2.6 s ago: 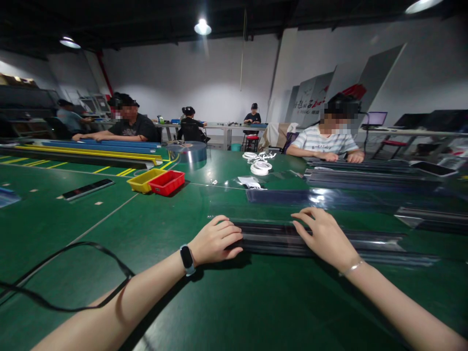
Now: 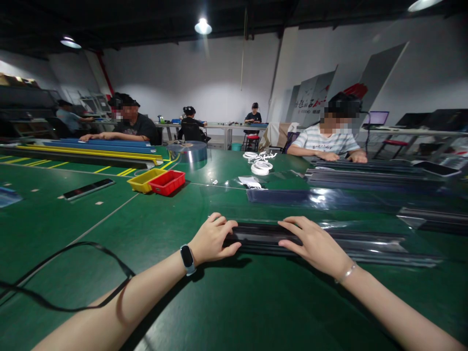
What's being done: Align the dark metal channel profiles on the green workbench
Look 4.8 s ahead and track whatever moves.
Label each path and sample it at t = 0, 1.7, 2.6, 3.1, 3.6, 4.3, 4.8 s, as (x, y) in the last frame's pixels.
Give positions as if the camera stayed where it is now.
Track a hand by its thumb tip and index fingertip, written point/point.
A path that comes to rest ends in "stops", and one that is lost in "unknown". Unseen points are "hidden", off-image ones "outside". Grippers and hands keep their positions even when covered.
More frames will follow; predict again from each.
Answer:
left hand: (239, 245)/(239, 230) (239, 246)/(233, 243) unknown
right hand: (285, 242)/(279, 222) (288, 238)/(284, 225) (356, 240)/(344, 231) (388, 235)/(373, 231) (338, 235)/(333, 228) (230, 226)/(228, 222) (252, 239)/(252, 241)

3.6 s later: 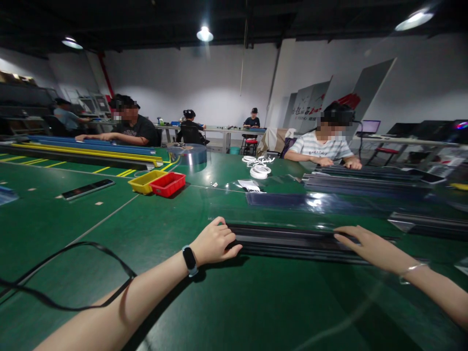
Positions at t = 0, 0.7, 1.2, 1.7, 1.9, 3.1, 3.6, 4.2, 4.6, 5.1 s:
left hand: (240, 247)/(232, 245) (239, 248)/(233, 243) (240, 247)/(232, 245) (240, 246)/(232, 244) (240, 245)/(233, 244) (239, 245)/(233, 244) (241, 247)/(236, 244) (241, 246)/(238, 241) (242, 247)/(240, 241) (242, 247)/(241, 227)
right hand: (334, 237)/(329, 231) (232, 228)/(230, 224) (253, 240)/(253, 242) (252, 242)/(254, 242) (252, 242)/(253, 243) (252, 242)/(249, 238) (252, 241)/(250, 241) (248, 244)/(258, 248) stops

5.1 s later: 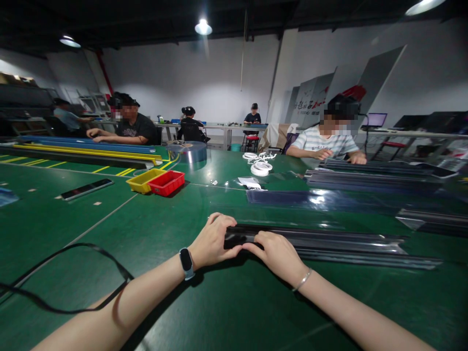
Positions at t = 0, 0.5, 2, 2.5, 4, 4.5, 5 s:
left hand: (241, 248)/(239, 227) (239, 247)/(236, 236) (242, 251)/(240, 242) (243, 251)/(240, 241) (232, 252)/(236, 241) (229, 255)/(238, 247) (227, 256)/(233, 248)
right hand: (247, 246)/(257, 249) (247, 247)/(256, 249) (248, 250)/(256, 248) (248, 250)/(256, 248) (246, 252)/(241, 245) (244, 249)/(235, 241) (243, 250)/(234, 241)

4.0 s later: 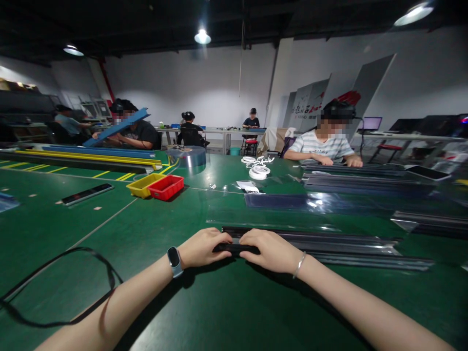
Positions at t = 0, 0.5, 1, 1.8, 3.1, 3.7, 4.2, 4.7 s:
left hand: (230, 256)/(234, 244) (227, 258)/(236, 250) (225, 260)/(232, 252) (228, 238)/(231, 240) (255, 253)/(238, 245) (252, 253)/(237, 246) stops
right hand: (244, 255)/(239, 249) (242, 252)/(233, 245) (240, 254)/(232, 245) (240, 254)/(232, 243) (248, 250)/(247, 249) stops

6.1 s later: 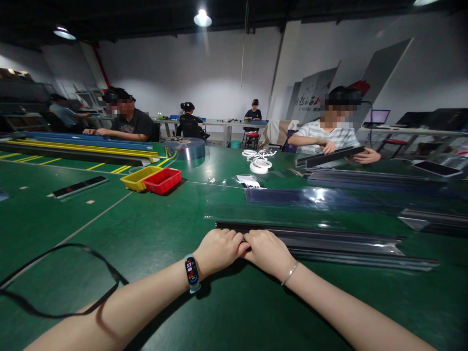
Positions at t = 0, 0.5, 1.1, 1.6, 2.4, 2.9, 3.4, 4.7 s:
right hand: (244, 248)/(249, 248) (246, 249)/(245, 249) (248, 248)/(245, 249) (248, 249)/(245, 245) (246, 249)/(242, 242) stops

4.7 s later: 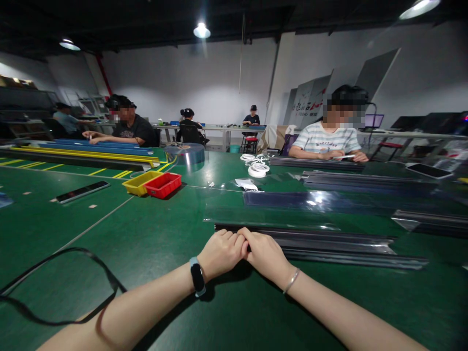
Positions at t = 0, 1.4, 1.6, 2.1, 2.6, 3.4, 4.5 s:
right hand: (248, 245)/(242, 241) (244, 249)/(252, 247) (245, 248)/(251, 247) (247, 250)/(249, 249) (248, 249)/(250, 248) (246, 253)/(241, 242) (243, 251)/(239, 239)

